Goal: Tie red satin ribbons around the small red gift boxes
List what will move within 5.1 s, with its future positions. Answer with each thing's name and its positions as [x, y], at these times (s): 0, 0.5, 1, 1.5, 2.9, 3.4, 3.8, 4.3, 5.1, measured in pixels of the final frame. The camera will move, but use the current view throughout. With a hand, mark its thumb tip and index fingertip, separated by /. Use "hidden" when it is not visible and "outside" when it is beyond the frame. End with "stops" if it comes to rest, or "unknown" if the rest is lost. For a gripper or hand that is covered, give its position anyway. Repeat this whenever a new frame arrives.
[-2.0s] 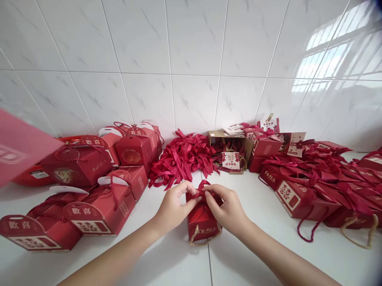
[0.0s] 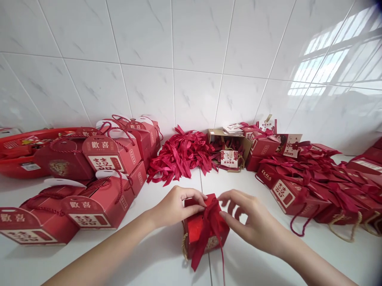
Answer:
red satin ribbon: [210, 213] [205, 219] [206, 217] [207, 222] [214, 221] [212, 214] [212, 216] stops
left hand: [203, 208]/[206, 209] [197, 203]/[200, 209] [195, 203]/[202, 201] [197, 204]/[201, 207] [211, 207]/[206, 212] [211, 212]/[193, 213] [212, 212]/[208, 212] [216, 213]/[208, 220] [217, 213]/[212, 214]
right hand: [223, 216]/[215, 207] [219, 214]/[200, 214] [214, 219]/[199, 224] [218, 218]/[197, 229] [221, 216]/[210, 230] [226, 208]/[230, 203] [225, 212]/[228, 209] [226, 210]/[238, 211] [226, 212]/[234, 215]

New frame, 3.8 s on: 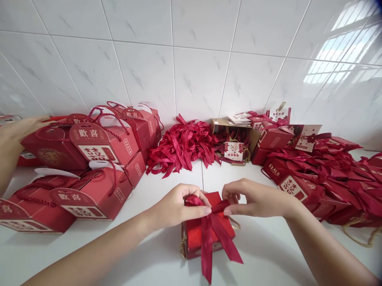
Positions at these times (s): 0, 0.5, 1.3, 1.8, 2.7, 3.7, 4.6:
small red gift box with gold rope handles: [207, 228] [207, 230] [208, 229] [207, 229] [208, 228] [207, 231] [356, 148]
red satin ribbon: [211, 214] [212, 216] [212, 216] [211, 216] [207, 216] [206, 219] [373, 124]
left hand: [211, 211]/[207, 211] [215, 212]/[206, 219] [216, 213]/[211, 213] [215, 215]/[205, 219] [209, 183]/[212, 205] [186, 176]/[192, 178] [181, 174]/[191, 184]
right hand: [226, 211]/[229, 207] [227, 209]/[241, 211] [226, 211]/[236, 215] [229, 208]/[238, 213] [208, 213]/[210, 215] [205, 218]/[210, 218] [366, 120]/outside

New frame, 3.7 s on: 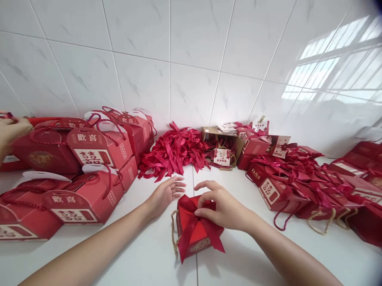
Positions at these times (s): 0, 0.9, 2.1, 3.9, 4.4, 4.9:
small red gift box with gold rope handles: [198, 226] [313, 156] hidden hidden hidden hidden
red satin ribbon: [196, 216] [322, 138] hidden hidden hidden hidden
small red gift box with red rope handles: [100, 149] [100, 149] [100, 149] [104, 148] [178, 174] [182, 197]
left hand: [179, 179]/[184, 181] [174, 178]/[183, 187] [182, 185]/[185, 195] [114, 143]/[72, 128] [161, 188]/[168, 141] [166, 205]/[187, 166]
right hand: [196, 214]/[200, 215] [317, 135]/[329, 144] [201, 161]/[200, 159] unknown

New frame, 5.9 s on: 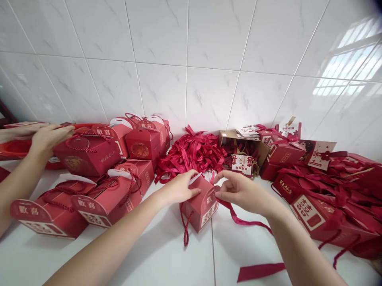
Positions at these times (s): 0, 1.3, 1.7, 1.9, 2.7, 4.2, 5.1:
small red gift box with red rope handles: [200, 203] [202, 207] [202, 207] [201, 207] [201, 205] [209, 215] [211, 214]
red satin ribbon: [254, 224] [248, 228] [242, 226] [242, 222] [237, 191] [225, 213] [225, 213]
left hand: [201, 190]/[201, 177] [205, 192]/[206, 176] [206, 188]/[210, 195] [204, 180]/[207, 188] [202, 182]/[195, 175] [200, 197]/[204, 193] [199, 185]/[194, 190]
right hand: [217, 195]/[215, 189] [214, 195]/[212, 193] [211, 194]/[214, 188] [212, 191]/[218, 188] [303, 170]/[289, 169] [205, 183]/[206, 188] [202, 184]/[202, 189]

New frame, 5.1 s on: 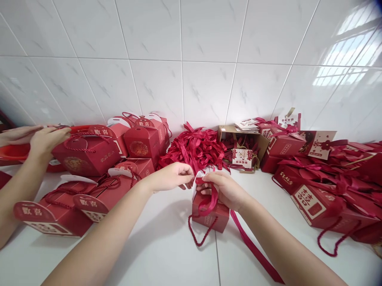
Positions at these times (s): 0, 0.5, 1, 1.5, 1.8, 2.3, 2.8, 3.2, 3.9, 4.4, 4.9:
small red gift box with red rope handles: [211, 207] [210, 205] [210, 202] [211, 202] [213, 200] stops
red satin ribbon: [226, 205] [230, 205] [228, 200] [226, 188] [226, 187] [220, 187] [219, 189] [219, 190] [217, 189] stops
left hand: [198, 178]/[194, 184] [180, 170]/[178, 173] [209, 184]/[199, 184] [208, 184]/[195, 190] [212, 188]/[196, 192] [204, 188]/[191, 189] [198, 193]/[185, 189] [194, 193]/[183, 188] [196, 189]/[185, 189] [197, 186]/[188, 188] [199, 189]/[190, 190]
right hand: [202, 178]/[202, 183] [227, 170]/[231, 176] [227, 194]/[234, 197] [226, 185]/[230, 198] [224, 183]/[228, 193] [226, 185]/[238, 192] [225, 187]/[241, 191] [222, 190]/[239, 190] [226, 187]/[239, 193] [230, 189]/[240, 193] [230, 190]/[241, 193]

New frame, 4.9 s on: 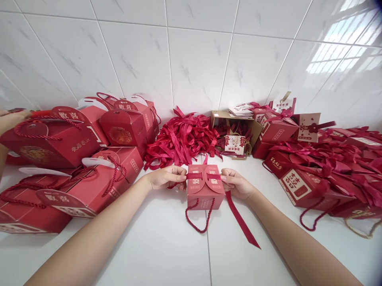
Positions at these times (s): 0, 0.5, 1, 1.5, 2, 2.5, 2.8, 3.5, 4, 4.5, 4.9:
red satin ribbon: [207, 176] [205, 176] [205, 177] [204, 177] [206, 172] [208, 168] [212, 167] [211, 169] [208, 176] stops
left hand: [188, 178]/[179, 180] [185, 180]/[177, 182] [184, 183]/[176, 182] [183, 187]/[176, 186] [180, 171]/[169, 179] [164, 142]/[164, 153] [142, 114]/[166, 124] [181, 112]/[183, 111] [173, 112]/[162, 114] [174, 103]/[167, 104] [178, 94]/[173, 98]
right hand: [221, 178]/[231, 180] [220, 177]/[230, 182] [220, 177]/[228, 184] [218, 176]/[227, 184] [233, 170]/[240, 181] [256, 149]/[255, 161] [274, 134]/[254, 133] [248, 106]/[247, 96] [251, 102]/[249, 95] [249, 100]/[245, 107] [247, 105]/[238, 109]

